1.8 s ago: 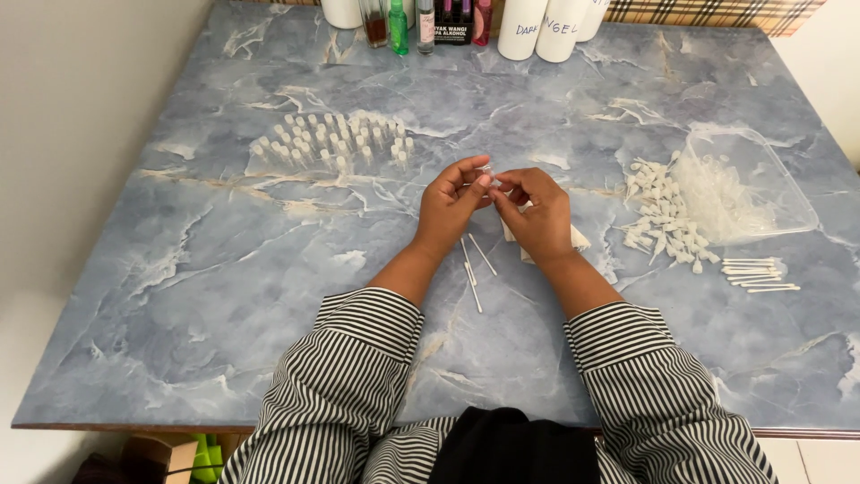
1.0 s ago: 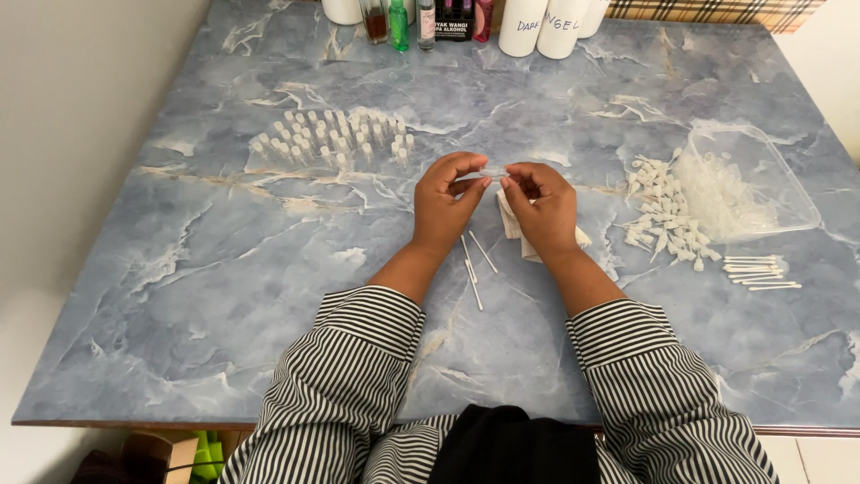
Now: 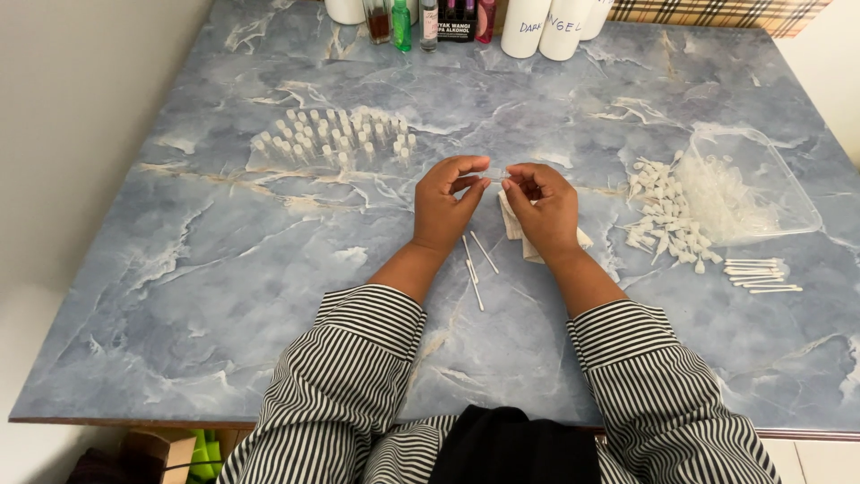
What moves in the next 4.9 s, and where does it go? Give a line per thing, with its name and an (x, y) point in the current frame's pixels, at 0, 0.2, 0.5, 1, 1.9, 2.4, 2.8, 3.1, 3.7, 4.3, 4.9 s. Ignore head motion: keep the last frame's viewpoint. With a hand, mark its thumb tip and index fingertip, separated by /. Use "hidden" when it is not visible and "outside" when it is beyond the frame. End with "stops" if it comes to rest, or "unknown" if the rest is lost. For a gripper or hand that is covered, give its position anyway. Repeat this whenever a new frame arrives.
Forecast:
right hand: (505, 181)/(510, 170) (505, 181)/(510, 170) (505, 181)/(510, 171) (508, 177)/(511, 167) (499, 184)/(504, 176) (500, 183)/(503, 174) (498, 185)/(503, 175) (496, 186)/(504, 173) (502, 183)/(504, 171) (503, 179)/(508, 169) (545, 176)/(552, 169)

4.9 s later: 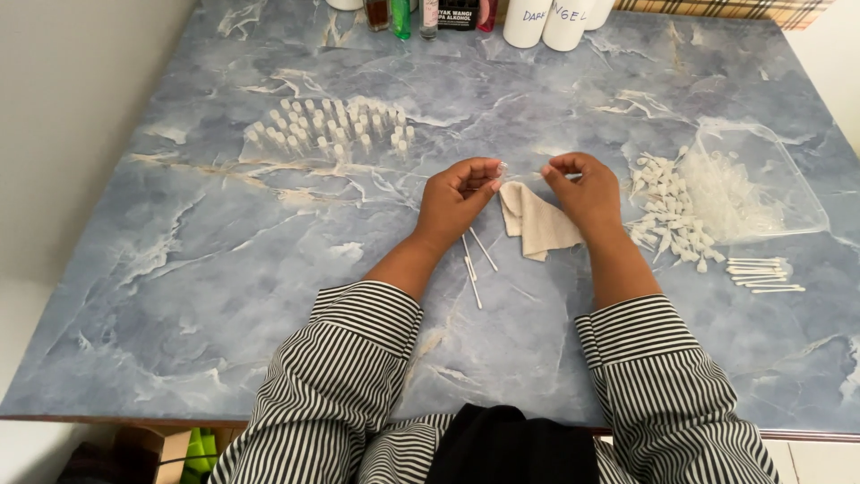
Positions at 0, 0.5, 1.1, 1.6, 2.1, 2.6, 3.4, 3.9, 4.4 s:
cream cloth: (535, 222) (523, 208) (499, 201) (500, 203) (501, 203) (505, 201) (518, 202) stops
right hand: (546, 170)/(553, 162) (532, 188)/(537, 186) (507, 168)/(505, 159) (502, 174)/(505, 168) (495, 173)/(502, 154) (507, 166)/(502, 154) (509, 165)/(513, 151) (507, 172)/(510, 158) (497, 183)/(499, 166)

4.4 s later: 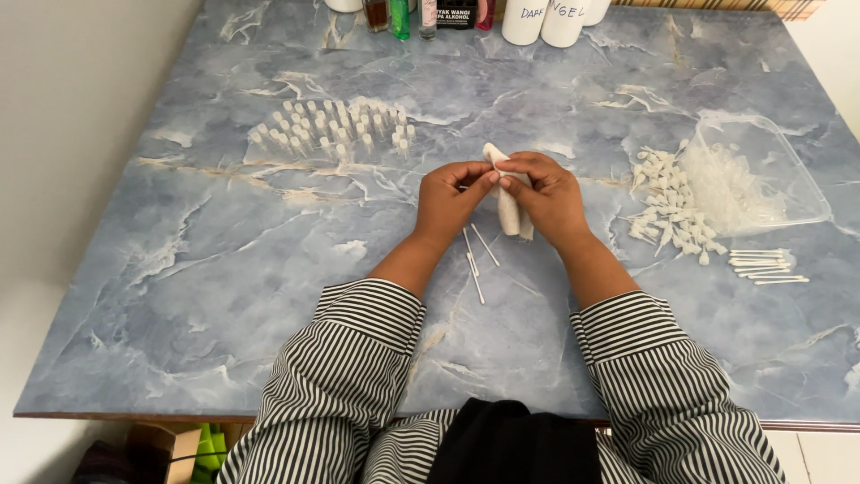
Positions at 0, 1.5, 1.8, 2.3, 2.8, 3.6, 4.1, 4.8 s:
cream cloth: (511, 200) (511, 200) (509, 188) (510, 199) (508, 200) (511, 191) (497, 174) (502, 184)
right hand: (498, 180)/(500, 163) (505, 169)/(506, 155) (503, 174)/(503, 158) (501, 177)/(503, 160) (506, 168)/(508, 153) (504, 170)/(509, 158) (507, 171)/(512, 138) (497, 176)/(498, 163)

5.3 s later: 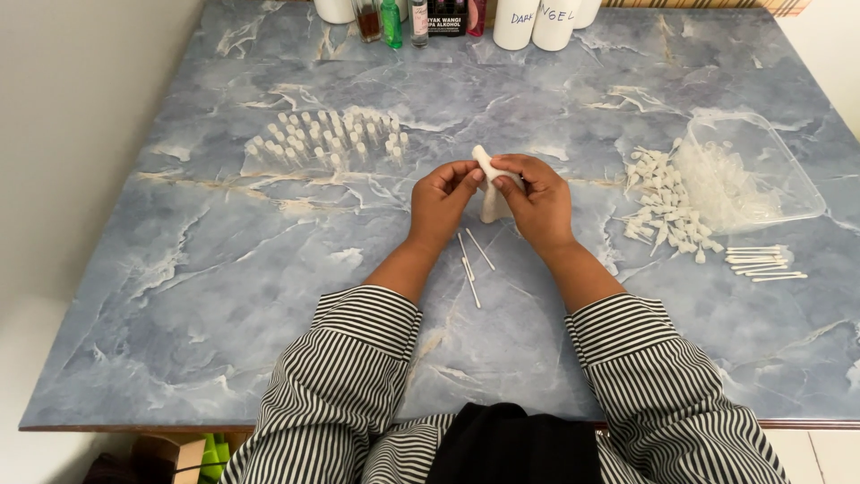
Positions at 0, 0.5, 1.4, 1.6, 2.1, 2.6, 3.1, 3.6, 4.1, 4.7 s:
small clear vial: hidden (472, 182) (472, 176) (476, 172) (479, 177) (482, 179) (484, 179) (471, 168) (468, 164) (477, 171)
cream cloth: (492, 186) (496, 199) (495, 199) (495, 199) (499, 201) (501, 204) (508, 206) (500, 198) (501, 190) (497, 207)
white cotton swab: (480, 249) (480, 249) (480, 249) (480, 249) (480, 249) (480, 249) (480, 249) (480, 249) (480, 249) (489, 226)
left hand: (481, 172)/(480, 164) (489, 178)/(484, 166) (480, 173)/(481, 158) (479, 176)/(479, 153) (490, 182)/(483, 164) (496, 183)/(490, 170) (494, 186)/(492, 171) (474, 169)/(470, 161) (466, 168)/(466, 153) (480, 176)/(480, 159)
right hand: (494, 178)/(494, 162) (497, 177)/(499, 159) (494, 180)/(499, 161) (488, 182)/(495, 162) (498, 170)/(502, 159) (504, 168)/(504, 161) (496, 176)/(502, 165) (505, 168)/(513, 155) (492, 210)/(490, 193) (494, 231)/(487, 216)

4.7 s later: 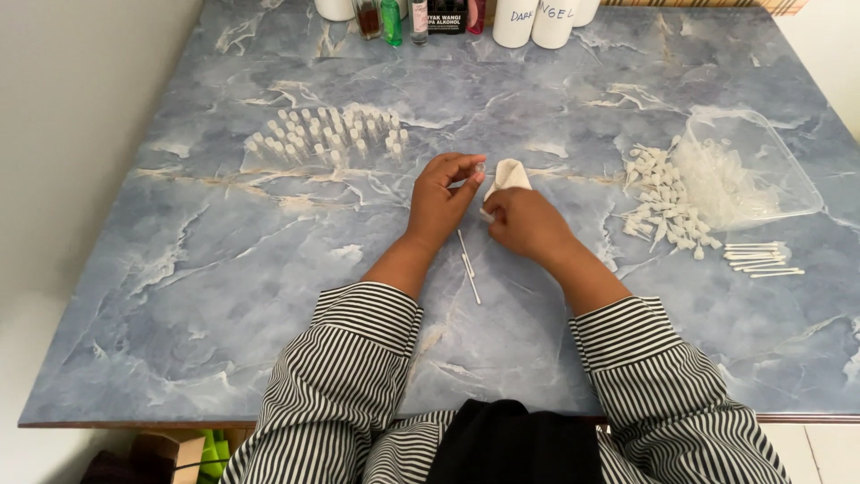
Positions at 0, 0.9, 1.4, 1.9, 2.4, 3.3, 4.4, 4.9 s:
white cotton swab: (489, 223) (496, 183) (491, 175) (492, 177) (493, 179) (491, 176) (488, 184) (489, 184)
left hand: (480, 173)/(480, 156) (489, 191)/(491, 173) (484, 186)/(486, 164) (482, 183)/(486, 169) (482, 182)/(484, 168) (484, 186)/(485, 167) (478, 185)/(485, 176) (480, 185)/(485, 174)
right hand: (494, 228)/(487, 214) (503, 185)/(499, 170) (503, 178)/(502, 173) (501, 177)/(502, 175) (503, 181)/(502, 179) (500, 178)/(501, 177) (499, 185)/(494, 186) (500, 185)/(496, 186)

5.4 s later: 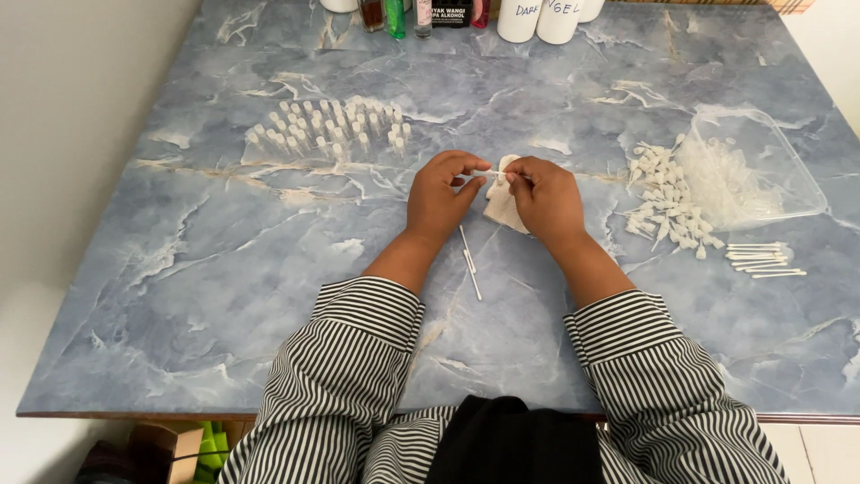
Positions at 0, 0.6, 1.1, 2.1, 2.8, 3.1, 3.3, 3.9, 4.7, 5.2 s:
small clear vial: (478, 173) (477, 173) (479, 170) (493, 172) (497, 172) (498, 173) (498, 172) (499, 172) (499, 172) hidden
white cotton swab: (497, 172) (501, 173) (512, 167) (497, 193) (502, 195) stops
left hand: (484, 179)/(488, 166) (485, 181)/(486, 165) (485, 181)/(481, 162) (481, 197)/(482, 177) (480, 200)/(483, 174) (475, 201)/(484, 174) (468, 200)/(485, 174) (454, 181)/(477, 168) (464, 182)/(479, 173) (501, 157)/(513, 138)
right hand: (512, 174)/(508, 175) (515, 174)/(510, 176) (525, 168)/(526, 166) (507, 197)/(505, 191) (515, 196)/(512, 191) (513, 198)/(510, 194) (511, 200)/(508, 196) (525, 182)/(522, 167) (527, 182)/(522, 174) (597, 152)/(597, 145)

